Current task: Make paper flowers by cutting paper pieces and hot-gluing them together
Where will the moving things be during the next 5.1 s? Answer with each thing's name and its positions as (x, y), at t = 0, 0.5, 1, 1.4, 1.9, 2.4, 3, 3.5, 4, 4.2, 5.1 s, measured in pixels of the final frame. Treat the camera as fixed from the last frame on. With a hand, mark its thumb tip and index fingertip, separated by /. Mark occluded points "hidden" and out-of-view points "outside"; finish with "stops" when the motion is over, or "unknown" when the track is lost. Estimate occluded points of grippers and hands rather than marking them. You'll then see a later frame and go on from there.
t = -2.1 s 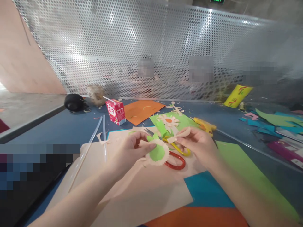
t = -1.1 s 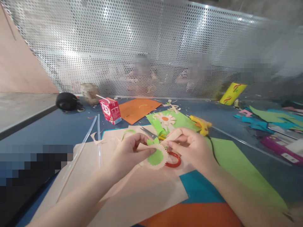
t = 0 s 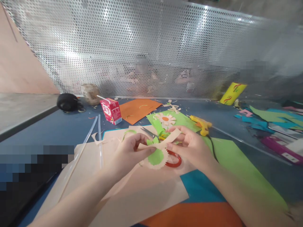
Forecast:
peach paper flower with green center and leaves: (156, 156) (157, 157) (156, 158) (157, 159) (159, 161) (160, 161) (155, 157) (158, 157) (158, 158) (157, 156) (152, 151)
peach paper strip: (169, 139) (169, 139) (169, 140) (168, 141) (189, 182) (187, 186) (169, 150) (165, 138) (168, 140) (168, 141) (161, 143)
left hand: (156, 147)/(149, 146) (157, 147)/(149, 147) (156, 149)/(150, 146) (155, 152)/(151, 146) (149, 163)/(161, 166) (148, 168)/(161, 169) (151, 155)/(157, 154) (158, 149)/(155, 146) (161, 148)/(156, 147) (161, 148)/(156, 148) (156, 141)/(146, 152)
right hand: (166, 144)/(167, 132) (164, 146)/(165, 135) (163, 148)/(163, 140) (164, 149)/(163, 140) (176, 162)/(169, 165) (184, 167)/(175, 172) (167, 152)/(167, 152) (164, 149)/(161, 147) (169, 136)/(167, 143) (168, 137)/(167, 145) (163, 145)/(160, 138)

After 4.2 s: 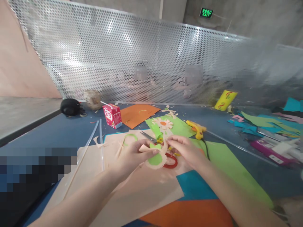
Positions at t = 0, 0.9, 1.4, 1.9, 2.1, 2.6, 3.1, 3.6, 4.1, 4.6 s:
peach paper flower with green center and leaves: (156, 157) (151, 152) (151, 152) (151, 152) (151, 152) (147, 143) (150, 142) (151, 141) (151, 140) (142, 131)
peach paper strip: (165, 144) (159, 145) (159, 146) (159, 146) (159, 147) (162, 147) (162, 142) (164, 145) (163, 140) (155, 130)
yellow hot glue gun: (196, 127) (196, 127) (196, 127) (196, 127) (196, 127) (196, 127) (196, 127) (196, 125) (204, 118) (183, 119)
left hand: (159, 149)/(154, 150) (154, 143)/(146, 153) (153, 142)/(148, 147) (155, 147)/(150, 144) (155, 148)/(149, 142) (142, 145)/(148, 152) (141, 143)/(147, 145) (138, 143)/(150, 144) (137, 142)/(150, 143) (132, 135)/(141, 136)
right hand: (165, 140)/(165, 147) (161, 147)/(158, 140) (163, 147)/(160, 144) (163, 145)/(161, 145) (163, 146)/(161, 145) (177, 136)/(173, 125) (195, 137)/(198, 134) (194, 128)/(196, 129) (199, 126)/(197, 120) (184, 127)/(179, 130)

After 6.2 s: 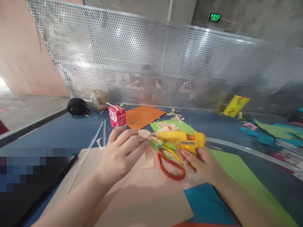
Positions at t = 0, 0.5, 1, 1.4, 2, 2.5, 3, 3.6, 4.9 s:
yellow hot glue gun: (182, 140) (183, 140) (183, 140) (183, 140) (184, 141) (182, 141) (182, 142) (182, 142) (203, 133)
left hand: (141, 142)/(148, 143) (142, 142)/(149, 143) (142, 142)/(148, 143) (141, 142)/(149, 143) (140, 140)/(147, 141) (139, 140)/(147, 141) (141, 140)/(146, 144) (146, 143)/(147, 139) (133, 140)/(144, 140)
right hand: (181, 149)/(187, 161) (180, 150)/(186, 159) (180, 150)/(191, 163) (180, 151)/(189, 163) (180, 152)/(182, 158) (178, 152)/(178, 154) (179, 152)/(185, 162) (178, 152)/(176, 155) (200, 129)/(196, 133)

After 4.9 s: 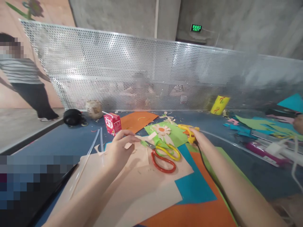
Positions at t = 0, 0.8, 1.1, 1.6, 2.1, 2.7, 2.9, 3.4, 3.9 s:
peach paper flower with green center and leaves: (139, 139) (141, 144) (142, 145) (149, 148) (153, 154) (156, 157) stops
peach paper strip: (149, 137) (155, 137) (156, 137) (161, 146) (164, 151) (163, 155) stops
left hand: (129, 143)/(139, 142) (135, 145)/(141, 143) (136, 146)/(141, 144) (144, 151)/(149, 152) (144, 159)/(152, 158) (148, 160)/(155, 162) (145, 160)/(154, 162) stops
right hand: (188, 128)/(185, 132) (195, 130)/(197, 136) (186, 128)/(186, 132) (167, 151)/(167, 136) (173, 155)/(171, 144) (172, 161)/(167, 157) (173, 159)/(168, 157) (174, 161)/(167, 159) (174, 161)/(168, 160)

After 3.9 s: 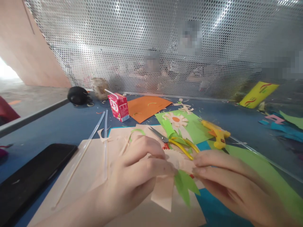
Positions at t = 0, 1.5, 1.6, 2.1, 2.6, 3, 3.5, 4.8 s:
peach paper flower with green center and leaves: (177, 165) (167, 159) (167, 159) (167, 157) (166, 157) stops
peach paper strip: (188, 165) (182, 150) (182, 150) (182, 151) (182, 151) (180, 147) (179, 149) (179, 154)
left hand: (156, 165)/(176, 175) (177, 154)/(172, 146) (176, 155)/(172, 146) (173, 151)/(171, 146) (173, 151)/(170, 147) (172, 149)/(169, 145) (175, 152)/(171, 144) (169, 153)/(155, 153)
right hand: (204, 174)/(195, 172) (184, 150)/(182, 143) (184, 150)/(182, 143) (185, 151)/(180, 145) (181, 152)/(179, 148) (183, 144)/(180, 145) (180, 149)/(182, 152) (207, 130)/(198, 119)

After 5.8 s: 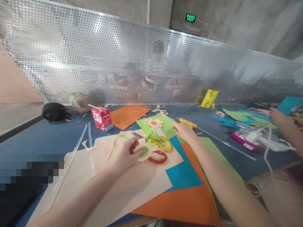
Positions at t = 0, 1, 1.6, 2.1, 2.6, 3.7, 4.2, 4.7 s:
peach paper strip: (154, 148) (153, 148) (154, 149) (154, 150) (154, 150) (156, 153) (155, 154) (153, 154)
left hand: (147, 148)/(135, 151) (145, 148)/(134, 150) (145, 149)/(136, 151) (146, 149)/(135, 152) (146, 150)/(136, 151) (147, 153)/(139, 154) stops
right hand: (176, 129)/(171, 123) (173, 132)/(171, 127) (176, 130)/(171, 121) (172, 131)/(172, 128) (175, 128)/(172, 126) (169, 134)/(169, 129) (165, 132)/(165, 127) (166, 128)/(166, 125)

